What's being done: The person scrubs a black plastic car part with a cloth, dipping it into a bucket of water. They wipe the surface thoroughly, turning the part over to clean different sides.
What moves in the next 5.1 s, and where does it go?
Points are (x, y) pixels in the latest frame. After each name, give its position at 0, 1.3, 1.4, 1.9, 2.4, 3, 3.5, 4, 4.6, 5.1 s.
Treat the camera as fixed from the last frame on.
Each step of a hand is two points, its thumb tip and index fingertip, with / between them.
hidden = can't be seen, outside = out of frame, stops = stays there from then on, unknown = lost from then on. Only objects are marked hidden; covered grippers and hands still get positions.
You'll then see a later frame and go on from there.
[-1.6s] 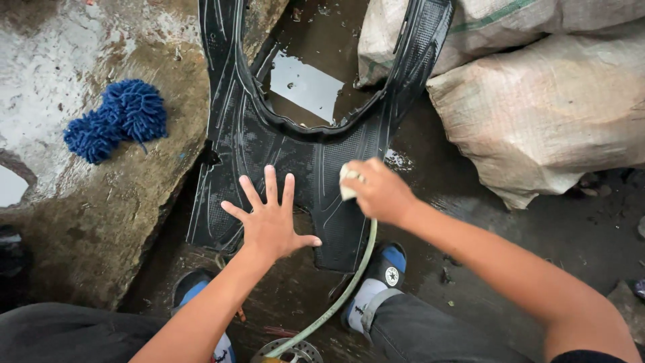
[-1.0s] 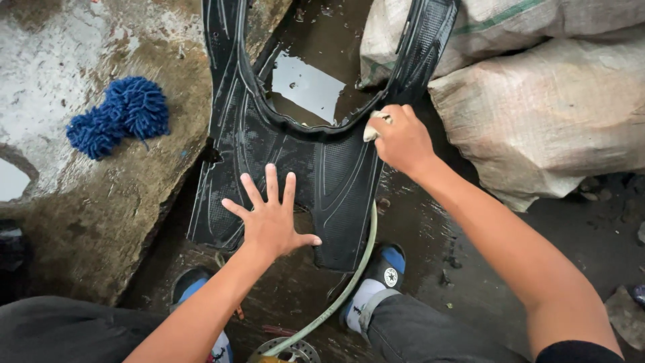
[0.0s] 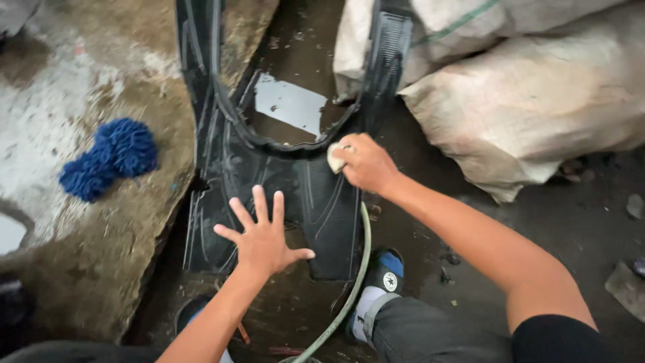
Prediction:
black plastic floorboard panel: (282, 176) (271, 166) (279, 170) (282, 172) (288, 180) (293, 188) (274, 185) (271, 186) (281, 188) (251, 183)
cream cloth: (338, 157) (355, 155) (361, 148) (324, 184) (385, 145) (374, 178) (358, 208) (365, 195) (373, 194) (342, 202)
left hand: (309, 256)/(277, 196) (311, 247)/(278, 191) (313, 249)/(278, 192) (314, 255)/(278, 196) (311, 259)/(276, 195) (287, 265)/(295, 201) (292, 269)/(306, 202) (305, 270)/(306, 198) (306, 266)/(263, 208) (272, 262)/(239, 198)
right hand: (346, 163)/(333, 156) (363, 164)/(353, 156) (368, 153)/(357, 148) (340, 190)/(321, 187) (392, 139)/(384, 132) (379, 173)/(371, 166) (360, 211)/(353, 195) (367, 200)/(359, 182) (381, 199)/(368, 181) (342, 205)/(336, 186)

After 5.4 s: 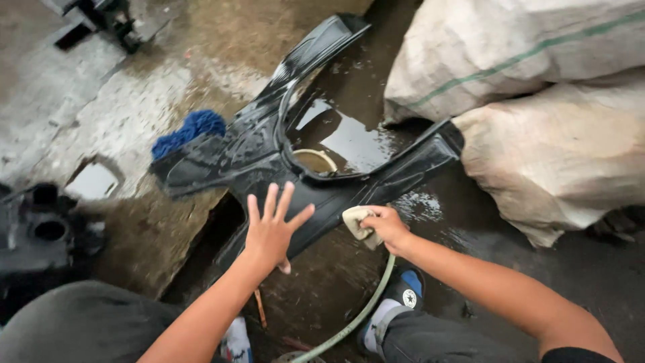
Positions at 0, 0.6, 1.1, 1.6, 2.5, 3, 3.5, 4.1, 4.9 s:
cream cloth: (361, 224) (354, 219) (378, 206) (426, 179) (413, 197) (347, 258) (418, 203) (434, 185) (442, 165)
left hand: (287, 271)/(309, 207) (314, 255)/(317, 212) (315, 255)/(316, 213) (316, 252)/(319, 211) (317, 250)/(317, 210) (316, 253)/(317, 212) (315, 251)/(319, 211) (315, 252)/(318, 213) (313, 257)/(318, 208)
right hand: (361, 227)/(358, 209) (361, 225)/(347, 216) (379, 207)/(371, 203) (437, 182)/(418, 174) (420, 208)/(406, 194) (350, 262)/(337, 254) (428, 212)/(415, 198) (443, 195)/(429, 182) (440, 178)/(438, 159)

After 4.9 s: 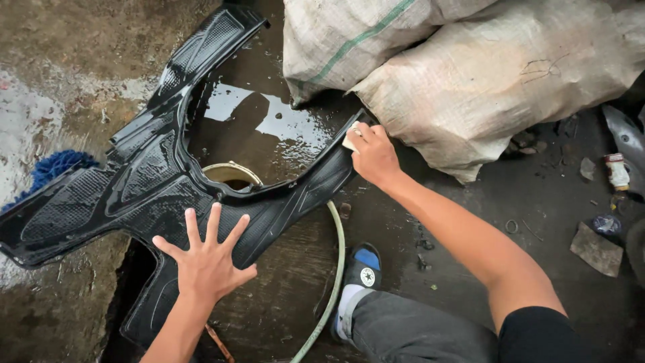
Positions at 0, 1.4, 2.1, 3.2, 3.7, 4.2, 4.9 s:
cream cloth: (354, 136) (380, 120) (382, 146) (365, 124) (363, 141) (373, 121) (344, 158)
right hand: (356, 150)/(348, 132) (391, 131)/(387, 106) (387, 165)/(380, 142) (374, 138)/(370, 116) (376, 142)/(361, 134) (386, 126)/(370, 119) (347, 173)/(338, 158)

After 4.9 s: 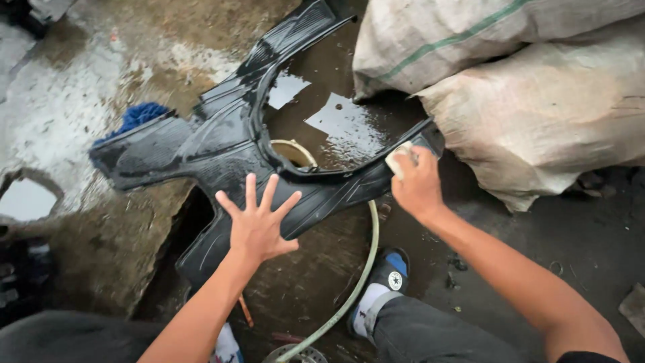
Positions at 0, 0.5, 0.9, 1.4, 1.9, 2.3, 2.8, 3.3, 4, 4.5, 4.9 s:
black plastic floorboard panel: (252, 171) (257, 174) (262, 175) (259, 196) (246, 173) (244, 168) (249, 161) (249, 169) (259, 170) (257, 174) (266, 161)
cream cloth: (400, 158) (352, 188) (314, 196) (314, 199) (265, 183) (266, 168) (218, 206) (253, 198) (299, 188) (267, 222) (314, 193)
left hand: (294, 243)/(297, 197) (296, 244)/(297, 197) (304, 237)/(283, 201) (269, 268)/(219, 203) (235, 234)/(222, 205) (228, 230)/(218, 202) (234, 232)/(219, 214) (229, 228)/(220, 211) (236, 240)/(223, 206) (230, 228)/(219, 207) (244, 236)/(224, 199)
right hand: (400, 174)/(394, 157) (354, 204)/(349, 190) (312, 211)/(305, 195) (315, 212)/(310, 199) (271, 197)/(261, 185) (272, 180)/(263, 168) (229, 210)/(215, 209) (266, 205)/(254, 205) (311, 197)/(296, 189) (285, 231)/(265, 224) (327, 200)/(313, 197)

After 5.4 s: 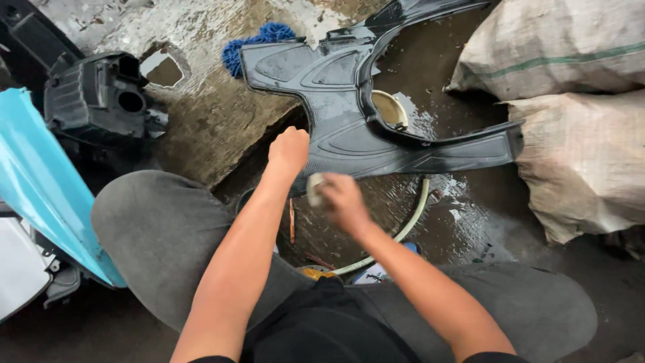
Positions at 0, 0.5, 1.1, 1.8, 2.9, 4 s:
black plastic floorboard panel: (345, 116) (347, 114) (337, 123) (354, 132) (385, 49) (375, 127)
cream cloth: (316, 190) (358, 163) (366, 174) (397, 170) (499, 207) (413, 147)
left hand: (295, 151)/(298, 143) (297, 158)/(297, 146) (375, 124)/(375, 126) (374, 122)/(386, 120) (340, 37)/(329, 34) (362, 111)/(357, 106)
right hand: (323, 191)/(312, 184) (367, 176)/(355, 165) (367, 182)/(364, 173) (404, 182)/(396, 169) (494, 227)/(510, 198) (408, 157)/(405, 136)

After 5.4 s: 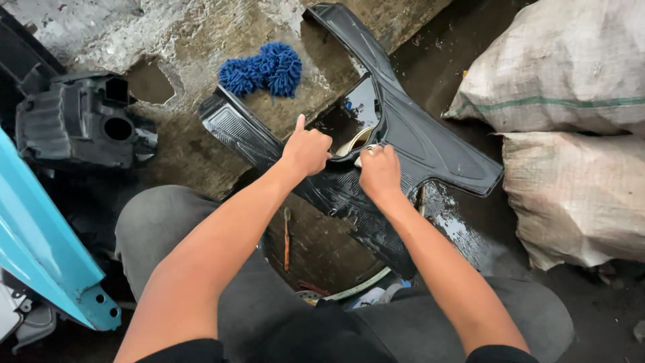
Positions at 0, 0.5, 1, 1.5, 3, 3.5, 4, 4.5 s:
cream cloth: (367, 154) (368, 177) (404, 190) (387, 187) (374, 162) (410, 212) (366, 165) (392, 140)
right hand: (367, 161)/(365, 158) (375, 182)/(369, 183) (423, 189)/(405, 188) (411, 183)/(381, 182) (387, 161)/(366, 158) (424, 213)/(409, 220) (373, 179)/(360, 163) (396, 145)/(391, 139)

